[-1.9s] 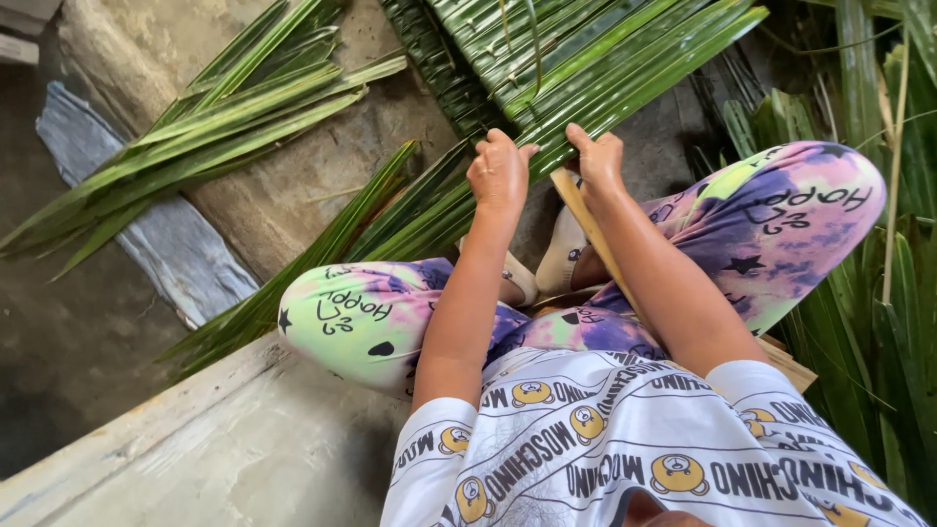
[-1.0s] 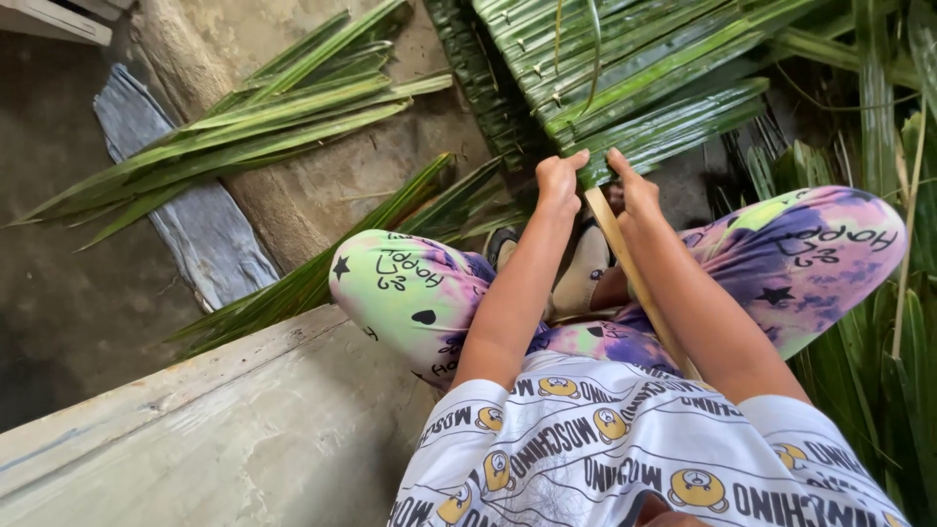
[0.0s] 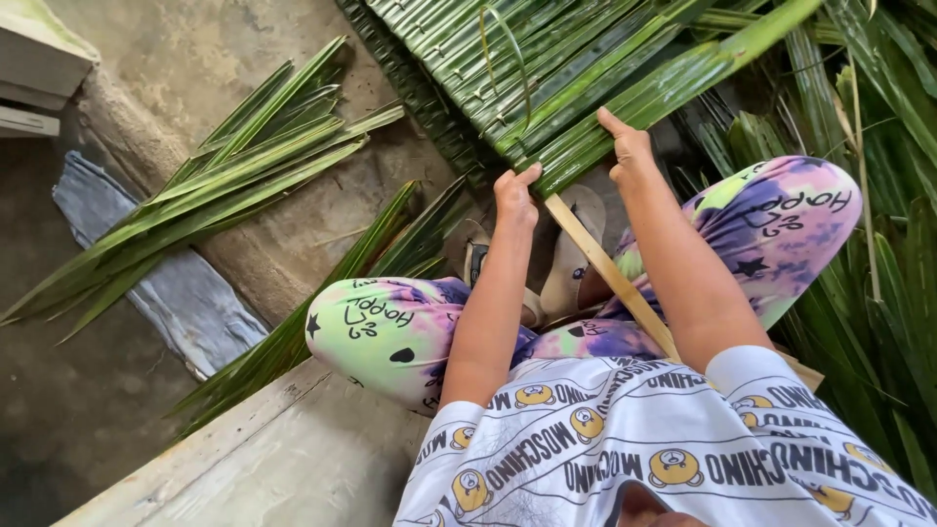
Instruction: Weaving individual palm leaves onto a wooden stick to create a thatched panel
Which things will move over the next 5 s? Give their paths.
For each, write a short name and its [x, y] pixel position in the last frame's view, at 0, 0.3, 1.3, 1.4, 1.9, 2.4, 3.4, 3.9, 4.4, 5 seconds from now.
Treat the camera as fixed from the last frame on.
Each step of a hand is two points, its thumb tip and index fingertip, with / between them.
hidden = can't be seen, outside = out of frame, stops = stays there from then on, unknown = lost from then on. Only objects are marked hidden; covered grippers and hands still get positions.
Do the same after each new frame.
thatched palm panel on wooden stick: [534, 51] [536, 63] [539, 79] [536, 77] [529, 71] [540, 73] [548, 82] stops
green palm leaf: [659, 91] [656, 99] [638, 91] [637, 92] [625, 101] stops
thin greenish stitching strip: [520, 59] [520, 59] [520, 59] [520, 59] [520, 59] [520, 59] [506, 125] [535, 154] [507, 125] [518, 135]
left hand: [539, 162]/[528, 162] [529, 164]/[534, 168] [508, 160]/[519, 170] [508, 159]/[517, 166] [510, 153]/[509, 162] [471, 100]/[464, 88] [504, 145]/[502, 141] [511, 148]/[506, 145] [492, 152]/[486, 148] [506, 211]/[506, 187]
right hand: [591, 99]/[611, 116] [609, 112]/[613, 118] [596, 100]/[601, 105] [591, 100]/[596, 107] [565, 113]/[572, 139] [542, 137]/[547, 140] [539, 135]/[543, 136] [538, 133]/[541, 137] [539, 132]/[545, 130] [541, 130]/[546, 129]

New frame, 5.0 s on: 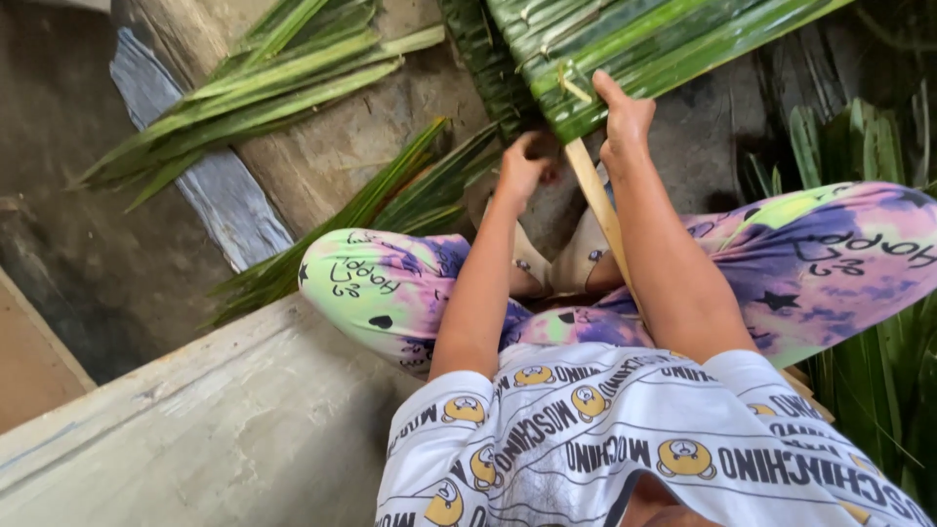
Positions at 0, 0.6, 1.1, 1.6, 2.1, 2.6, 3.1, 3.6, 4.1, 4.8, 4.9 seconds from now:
thatched palm panel on wooden stick: [622, 26] [621, 27] [622, 30] [620, 29] [626, 33] [631, 21] [637, 4] outside outside outside outside
green palm leaf: [703, 56] [699, 53] [702, 61] [700, 59] [698, 60] [706, 55] [717, 38] [728, 3] [726, 3] [727, 41] [727, 41]
thin greenish stitching strip: [571, 85] [571, 85] [582, 90] [583, 89] [579, 88] [579, 142] [634, 223] [602, 198] [570, 29] stops
left hand: [546, 169]/[552, 142] [556, 160]/[566, 132] [561, 144]/[566, 137] [556, 145]/[564, 137] [539, 125]/[535, 108] [637, 189]/[651, 178] [744, 364]/[784, 355] [711, 355]/[742, 295] [549, 273]/[574, 212] [290, 205]/[281, 211] [279, 174]/[264, 180]
right hand: [601, 81]/[607, 80] [598, 78]/[607, 80] [599, 81]/[603, 83] [598, 81]/[604, 83] [599, 74]/[601, 79] [601, 74]/[602, 83] [602, 68]/[610, 64] [609, 46]/[619, 53] [591, 139]/[588, 161] outside outside

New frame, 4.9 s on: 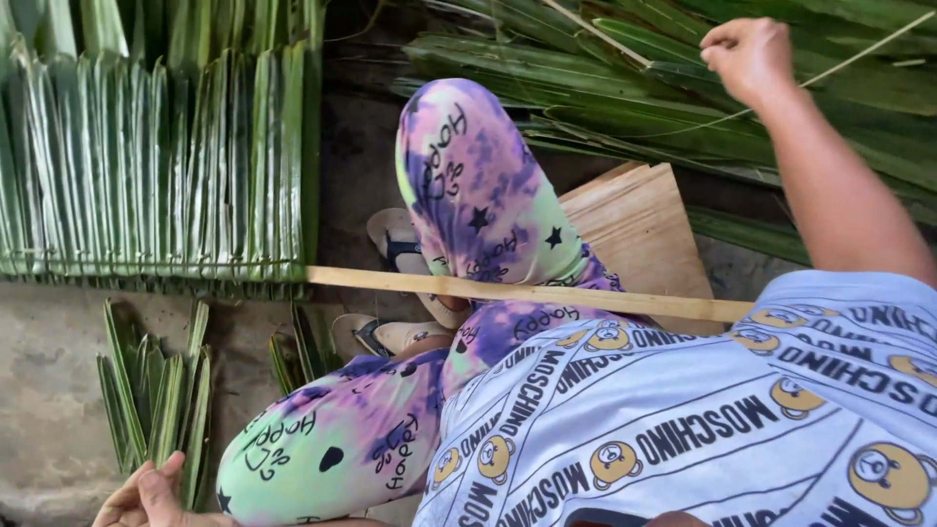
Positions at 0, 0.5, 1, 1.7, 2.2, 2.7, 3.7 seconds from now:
long pale binding strip: [857, 59] [857, 59] [829, 82] [796, 110] hidden hidden [742, 131]
left hand: [140, 474]/[133, 489] [166, 429]/[165, 434] [174, 439]/[178, 446] [189, 427]/[190, 434] [193, 430]/[194, 438] [190, 430]/[192, 441] [199, 430]/[197, 439]
right hand: [709, 51]/[702, 44] [632, 55]/[641, 50] [653, 10]/outside [578, 124]/[578, 119] unknown

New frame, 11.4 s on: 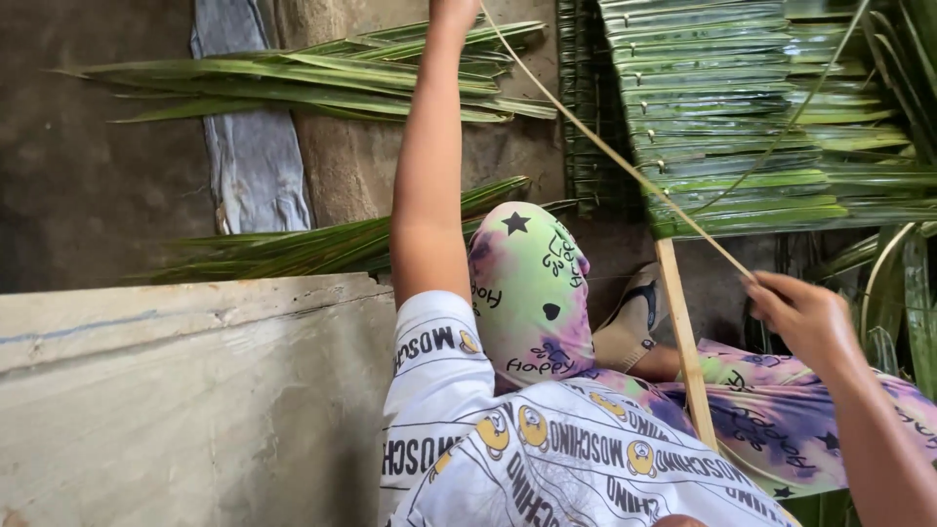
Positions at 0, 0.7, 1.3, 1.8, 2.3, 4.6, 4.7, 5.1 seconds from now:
long pale binding strip: [608, 149] [614, 137] [609, 136] [597, 109] [592, 78] [495, 74] [495, 74] [600, 86]
right hand: [758, 294]/[754, 282] [634, 163]/[615, 150] [624, 169]/[618, 141] [609, 150]/[604, 132] [623, 121]/[606, 99] [640, 204]/[628, 190] [644, 206]/[632, 193] [634, 208]/[625, 193]

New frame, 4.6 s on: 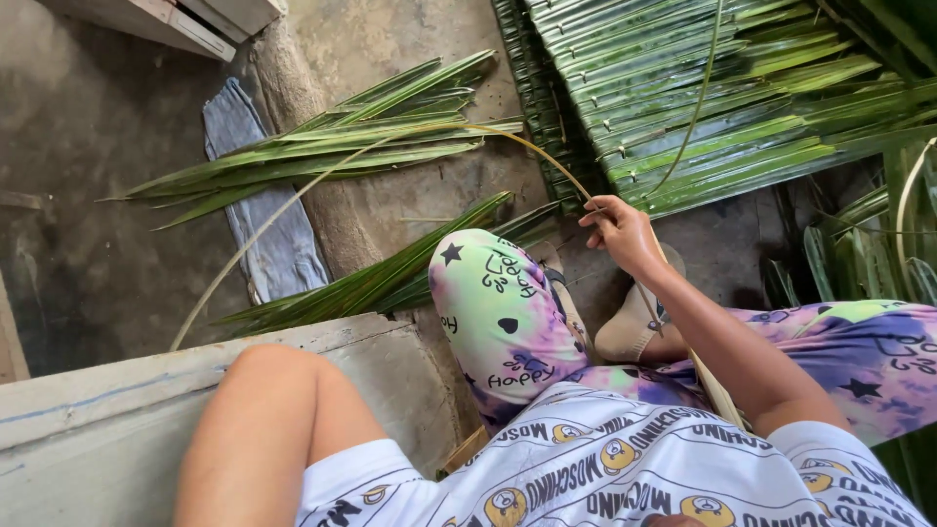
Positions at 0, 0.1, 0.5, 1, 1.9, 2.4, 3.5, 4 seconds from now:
long pale binding strip: [439, 127] [439, 128] [544, 113] [544, 125] outside stops
right hand: [602, 218]/[587, 208] [607, 219]/[592, 209] [600, 222]/[590, 208] [581, 222]/[579, 207] [882, 333]/[888, 323] outside [840, 388]/[925, 369] [870, 384]/[903, 364]

